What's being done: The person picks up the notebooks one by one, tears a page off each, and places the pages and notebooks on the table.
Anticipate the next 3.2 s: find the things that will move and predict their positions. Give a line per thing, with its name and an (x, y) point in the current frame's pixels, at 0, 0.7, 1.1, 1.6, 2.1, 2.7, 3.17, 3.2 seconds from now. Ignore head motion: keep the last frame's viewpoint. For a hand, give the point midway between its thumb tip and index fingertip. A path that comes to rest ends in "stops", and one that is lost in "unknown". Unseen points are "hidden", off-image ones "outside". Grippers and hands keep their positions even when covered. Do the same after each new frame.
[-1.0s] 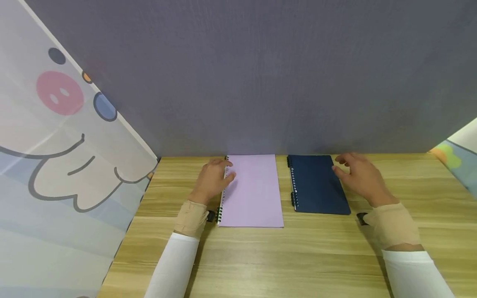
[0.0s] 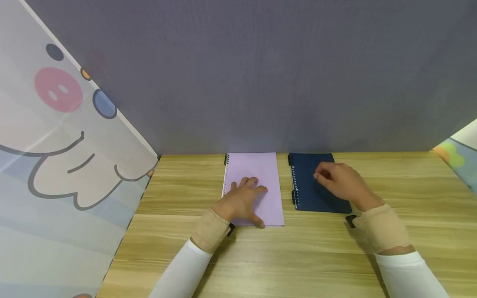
left hand: (266, 212) (267, 215) (266, 212) (265, 208) (270, 190) (268, 176) (237, 162) (234, 162)
right hand: (318, 178) (312, 182) (301, 189) (280, 193) (277, 195) (270, 190) (264, 212) (264, 214)

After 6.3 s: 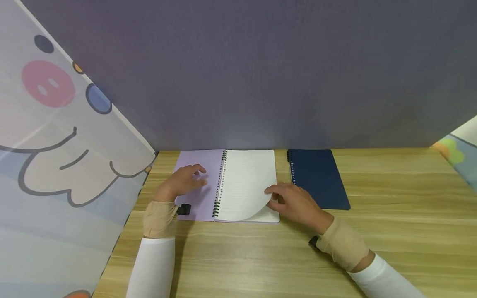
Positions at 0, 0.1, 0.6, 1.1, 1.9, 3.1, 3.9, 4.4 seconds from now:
left hand: (203, 179) (205, 180) (214, 180) (217, 177) (218, 175) stops
right hand: (268, 201) (269, 200) (269, 186) (267, 172) (271, 186) (271, 190) (269, 195) (269, 196)

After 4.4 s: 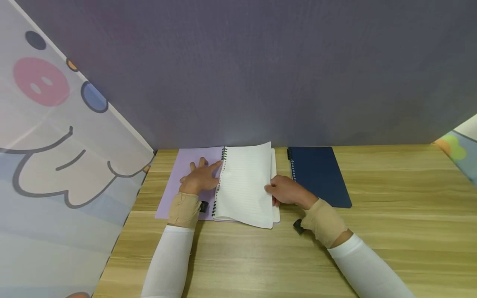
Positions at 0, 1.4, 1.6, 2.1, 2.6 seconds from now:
right hand: (270, 195) (270, 193) (270, 193) (269, 184) (271, 187)

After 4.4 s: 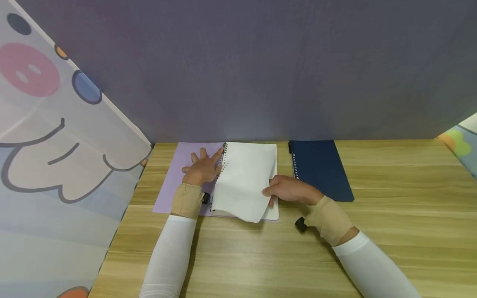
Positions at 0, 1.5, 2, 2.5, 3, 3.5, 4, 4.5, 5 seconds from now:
white lined notebook page: (244, 180) (250, 180) (251, 183) (254, 189) (253, 192) (253, 194) stops
left hand: (219, 157) (224, 168) stops
right hand: (268, 199) (273, 192) (276, 206) (280, 221) (280, 226) (281, 227) (280, 227) (281, 229) (283, 231)

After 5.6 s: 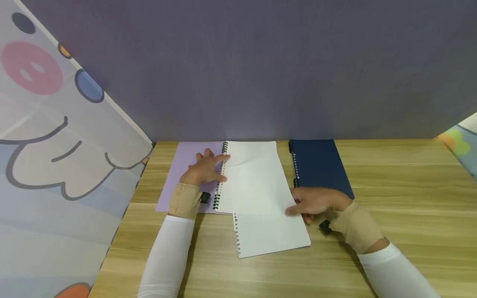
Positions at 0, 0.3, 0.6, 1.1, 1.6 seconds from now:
white lined notebook page: (264, 204) (264, 203) (262, 220) (264, 211) (261, 214)
left hand: (227, 169) (226, 169) (221, 165) (186, 159) (174, 153)
right hand: (295, 220) (288, 215) (284, 227) (285, 205) (281, 205)

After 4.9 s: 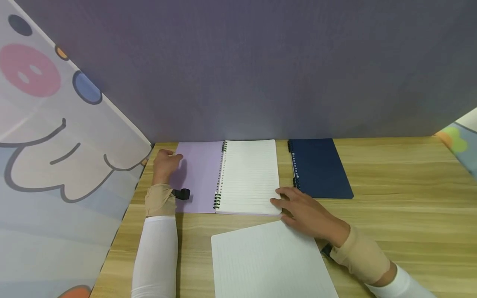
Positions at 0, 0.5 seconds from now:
left hand: (171, 154) (188, 156)

